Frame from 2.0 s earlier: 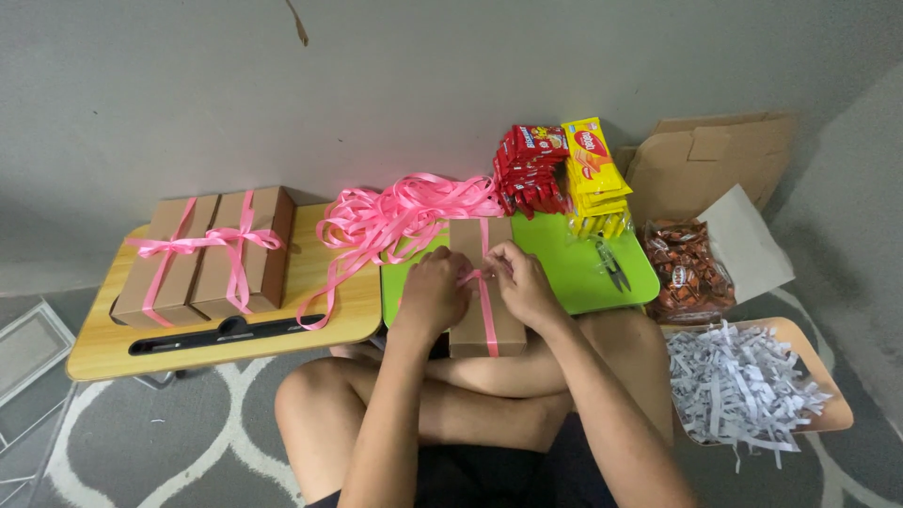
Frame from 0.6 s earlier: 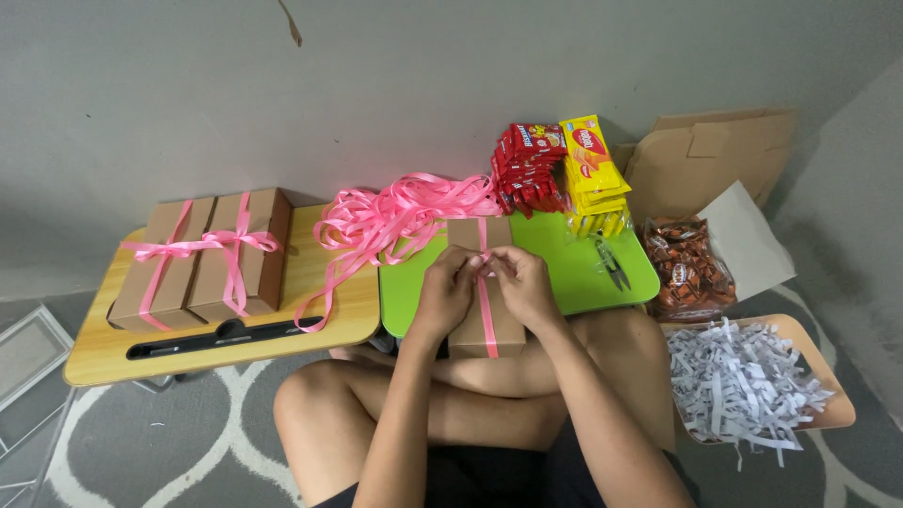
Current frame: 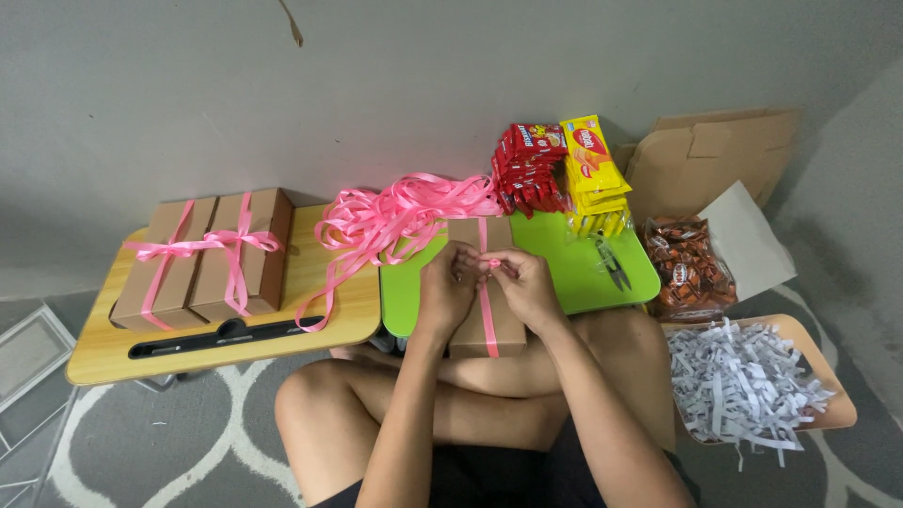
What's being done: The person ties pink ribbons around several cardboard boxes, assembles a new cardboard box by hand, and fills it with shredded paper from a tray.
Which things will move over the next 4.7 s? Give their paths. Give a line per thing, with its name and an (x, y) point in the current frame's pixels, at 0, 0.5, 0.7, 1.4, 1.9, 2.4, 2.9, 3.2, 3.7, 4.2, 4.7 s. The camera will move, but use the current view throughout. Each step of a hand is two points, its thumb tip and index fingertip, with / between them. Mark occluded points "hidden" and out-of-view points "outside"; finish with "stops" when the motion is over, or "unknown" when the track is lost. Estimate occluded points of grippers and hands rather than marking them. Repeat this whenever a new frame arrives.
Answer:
left hand: (480, 266)/(479, 255) (481, 262)/(481, 261) (481, 261)/(481, 263) (481, 262)/(480, 265) (478, 263)/(477, 264) (479, 262)/(480, 259) (471, 258)/(476, 264) (459, 264)/(465, 265) (453, 270)/(455, 264) (453, 277)/(447, 267) (461, 264)/(453, 268)
right hand: (487, 265)/(476, 254) (490, 265)/(501, 255) (490, 269)/(487, 261) (493, 268)/(496, 262) (486, 280)/(480, 261) (492, 268)/(489, 260) (492, 268)/(490, 265) (500, 269)/(499, 267) (520, 269)/(518, 269) (530, 279)/(530, 279) (536, 267)/(524, 278)

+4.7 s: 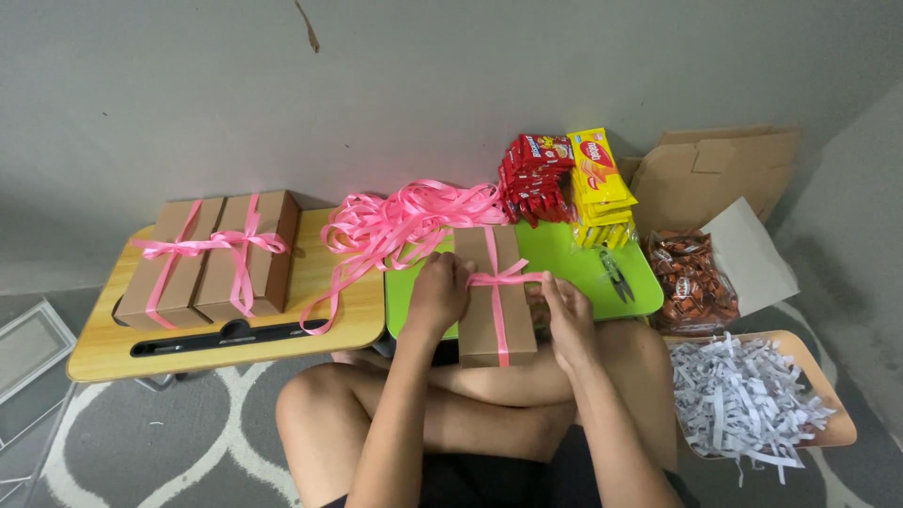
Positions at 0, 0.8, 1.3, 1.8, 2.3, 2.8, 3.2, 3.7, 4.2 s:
single pink ribbon: (495, 279) (495, 280) (494, 283) (495, 280) (507, 283) (500, 284) (500, 287) (521, 279) (511, 274)
pile of pink ribbons: (402, 223) (402, 223) (402, 223) (402, 223) (402, 223) (402, 223) (402, 223) (400, 217) (418, 211)
left hand: (468, 269)/(460, 273) (471, 278)/(460, 281) (465, 276)/(459, 287) (468, 272)/(459, 283) (449, 279)/(470, 293) (487, 290)/(465, 277) (486, 291)/(478, 289) (395, 260)/(372, 253) (377, 208)/(349, 199)
right hand: (544, 274)/(531, 285) (535, 267)/(532, 278) (535, 272)/(531, 289) (533, 271)/(531, 289) (505, 294)/(531, 281) (510, 284)/(502, 280) (508, 289)/(509, 287) (531, 290)/(527, 266) (528, 292)/(519, 272)

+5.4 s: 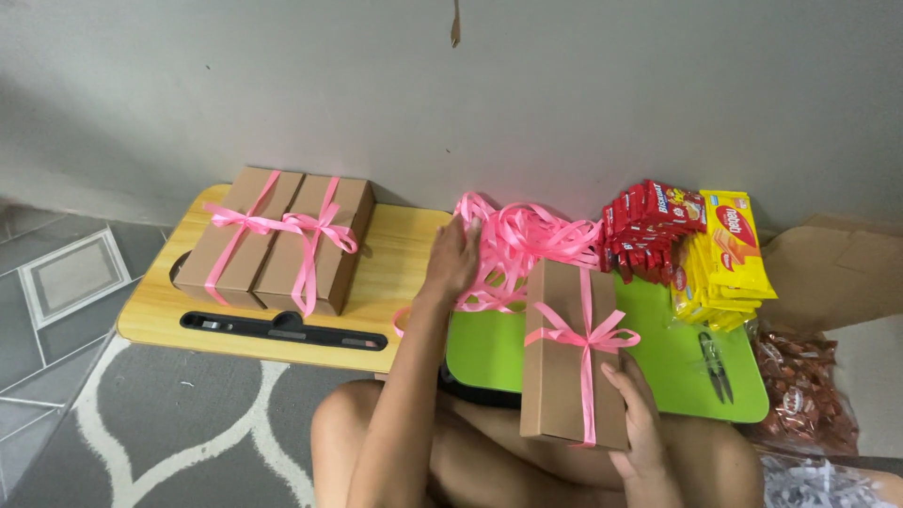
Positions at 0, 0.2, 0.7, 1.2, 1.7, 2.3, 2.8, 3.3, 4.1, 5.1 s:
brown cardboard gift box: (576, 353) (580, 353) (478, 274) (412, 247) (395, 250) (391, 251) (389, 251) (376, 242) stops
single pink ribbon: (587, 343) (592, 343) (486, 260) (413, 233) (395, 236) stops
left hand: (478, 217)/(474, 223) (463, 239)/(433, 222) (354, 295)/(409, 270) (363, 305)/(342, 300) (358, 308)/(336, 310) (364, 307)/(319, 307) (364, 311)/(333, 311) (365, 310)/(341, 316) (634, 308)/(627, 303) (642, 307)/(634, 303)
right hand: (607, 372)/(597, 343) (610, 371)/(600, 344) (498, 278)/(497, 265) (427, 247)/(439, 238) (400, 251)/(417, 242) (386, 286)/(427, 252) (384, 307)/(408, 284) (496, 299)/(500, 328) (773, 362)/(729, 384) (795, 256)/(842, 264)

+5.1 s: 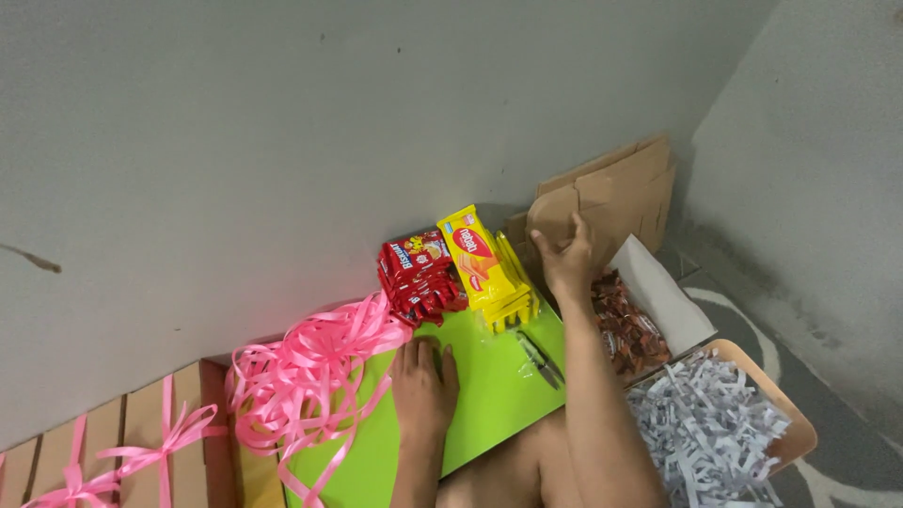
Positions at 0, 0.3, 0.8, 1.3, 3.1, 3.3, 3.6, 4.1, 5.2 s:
flat cardboard box blank: (604, 212) (603, 212) (603, 210) (605, 212) (768, 113) (791, 177) (716, 253) (464, 423) (429, 438)
left hand: (446, 348)/(440, 348) (444, 347)/(441, 349) (442, 349)/(441, 350) (440, 350)/(440, 350) (426, 354)/(429, 361) (435, 352)/(428, 355) (409, 389)/(455, 364) outside (375, 465)/(337, 440)
right hand: (535, 230)/(575, 211) (526, 231)/(581, 198) (536, 233)/(580, 207) (537, 234)/(580, 211) (703, 274)/(868, 268) (878, 416)/(881, 431) outside/(902, 453) (634, 445)/(588, 413) (429, 418)/(428, 381)

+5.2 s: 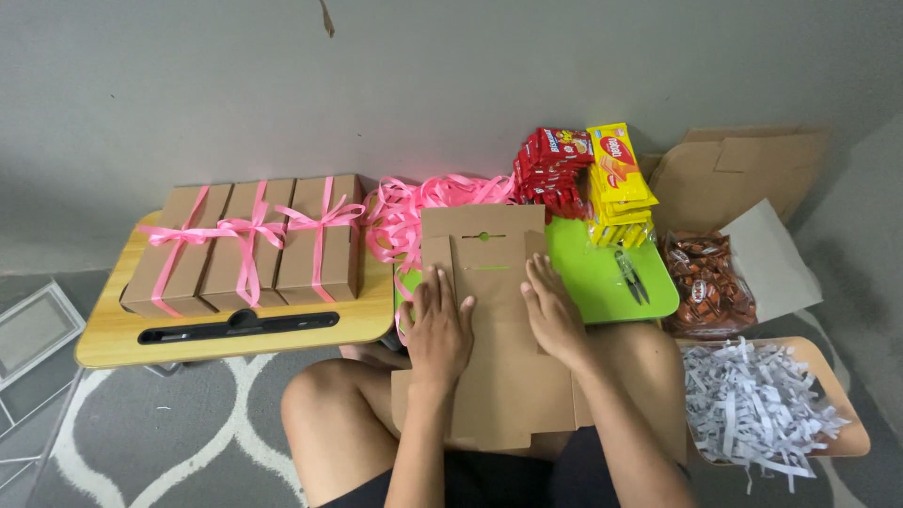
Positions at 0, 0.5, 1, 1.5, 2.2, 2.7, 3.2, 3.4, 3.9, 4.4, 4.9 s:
left hand: (473, 298)/(443, 273) (484, 299)/(446, 274) (480, 299)/(446, 271) (482, 294)/(445, 264) (442, 287)/(432, 253) (525, 300)/(510, 271) (532, 293)/(514, 263) stops
right hand: (524, 284)/(529, 260) (501, 297)/(522, 266) (501, 293)/(524, 264) (500, 294)/(523, 263) (583, 300)/(587, 249) (568, 269)/(556, 214) (564, 283)/(545, 279) (547, 298)/(549, 275) (548, 291)/(546, 275) (598, 374)/(559, 283) (565, 300)/(563, 279)

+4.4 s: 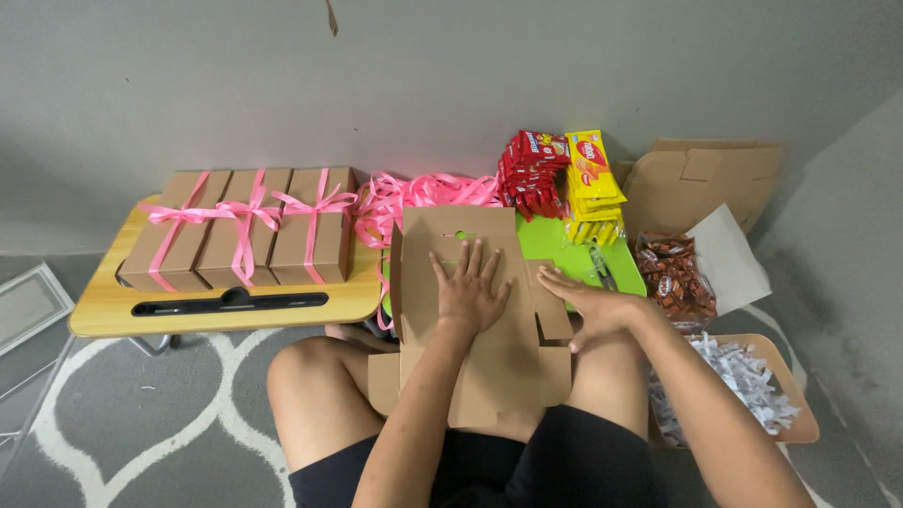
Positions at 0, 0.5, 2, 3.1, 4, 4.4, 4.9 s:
left hand: (511, 282)/(499, 254) (511, 283)/(499, 254) (511, 284)/(498, 255) (500, 277)/(497, 254) (396, 256)/(387, 230) (396, 256)/(393, 238) (393, 251)/(394, 253)
right hand: (570, 354)/(537, 272) (543, 290)/(542, 271) (531, 292)/(535, 283) (505, 283)/(501, 269) (506, 285)/(502, 268) (505, 284)/(502, 268) (481, 296)/(494, 272)

